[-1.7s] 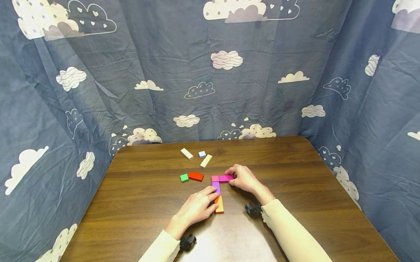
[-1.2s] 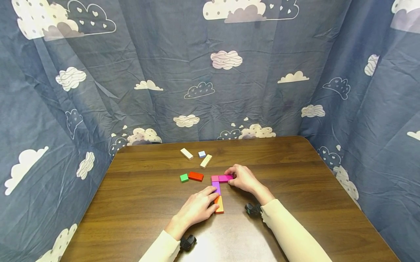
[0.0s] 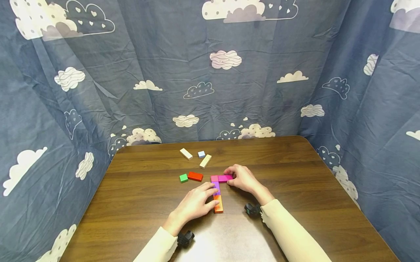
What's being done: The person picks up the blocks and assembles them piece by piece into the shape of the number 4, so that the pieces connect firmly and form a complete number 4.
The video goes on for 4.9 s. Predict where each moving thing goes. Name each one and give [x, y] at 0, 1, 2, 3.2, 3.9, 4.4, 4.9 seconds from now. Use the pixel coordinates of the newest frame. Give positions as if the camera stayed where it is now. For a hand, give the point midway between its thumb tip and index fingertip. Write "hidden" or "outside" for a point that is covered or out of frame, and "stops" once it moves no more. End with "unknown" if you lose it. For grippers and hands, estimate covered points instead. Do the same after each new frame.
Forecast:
red rectangular block: [196, 176] [197, 177] [197, 176] [198, 176] [201, 178] [203, 179] [205, 179]
left hand: [224, 195] [206, 174] [204, 176] [206, 177] [209, 178] [211, 180] [212, 180]

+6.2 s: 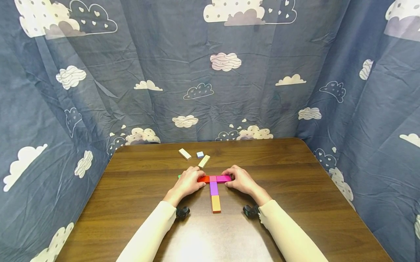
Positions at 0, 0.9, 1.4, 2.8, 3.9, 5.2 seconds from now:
right hand: [230, 179] [231, 169] [222, 156] [217, 162] [218, 164] [220, 156]

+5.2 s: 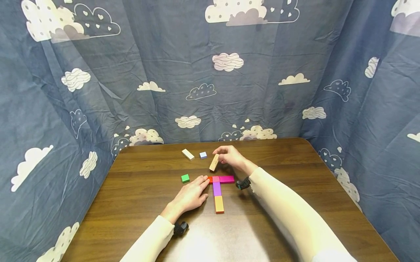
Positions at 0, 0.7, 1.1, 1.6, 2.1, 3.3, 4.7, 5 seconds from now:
left hand: [214, 187] [214, 186] [214, 186] [214, 186] [214, 186] [214, 186] [195, 174] [193, 175]
right hand: [222, 156] [223, 158] [221, 159] [221, 162] [220, 164] [220, 163] [228, 172] [230, 177]

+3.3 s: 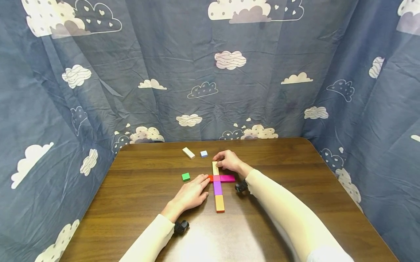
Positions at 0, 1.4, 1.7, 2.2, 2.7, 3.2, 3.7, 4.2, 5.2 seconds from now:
green square block: [186, 176] [186, 176] [186, 177] [186, 177] [186, 177] [186, 176] [190, 177] [193, 179] [195, 180]
left hand: [215, 185] [196, 173] [194, 174] [194, 176] [194, 176] [194, 175] [198, 176] [201, 178] [203, 179]
right hand: [221, 163] [229, 171] [231, 176] stops

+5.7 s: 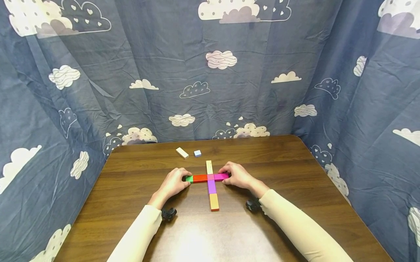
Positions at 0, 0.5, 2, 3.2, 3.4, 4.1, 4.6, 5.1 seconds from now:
white rectangular block: [182, 152] [182, 152] [182, 154] [183, 159] [183, 159] [188, 164] [190, 167] [190, 168]
left hand: [198, 179] [196, 172] [187, 155] [187, 161] [187, 161] [192, 165] [194, 169] [195, 170]

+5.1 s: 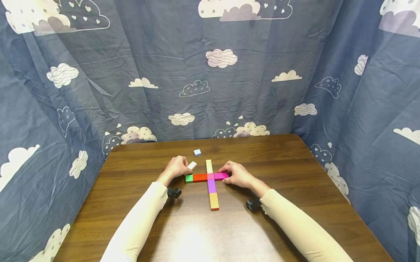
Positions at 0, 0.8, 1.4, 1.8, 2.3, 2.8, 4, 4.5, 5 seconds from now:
right hand: [227, 176] [227, 176] [226, 176] [227, 176] [227, 176] [227, 173] [203, 150] [204, 153] [204, 154]

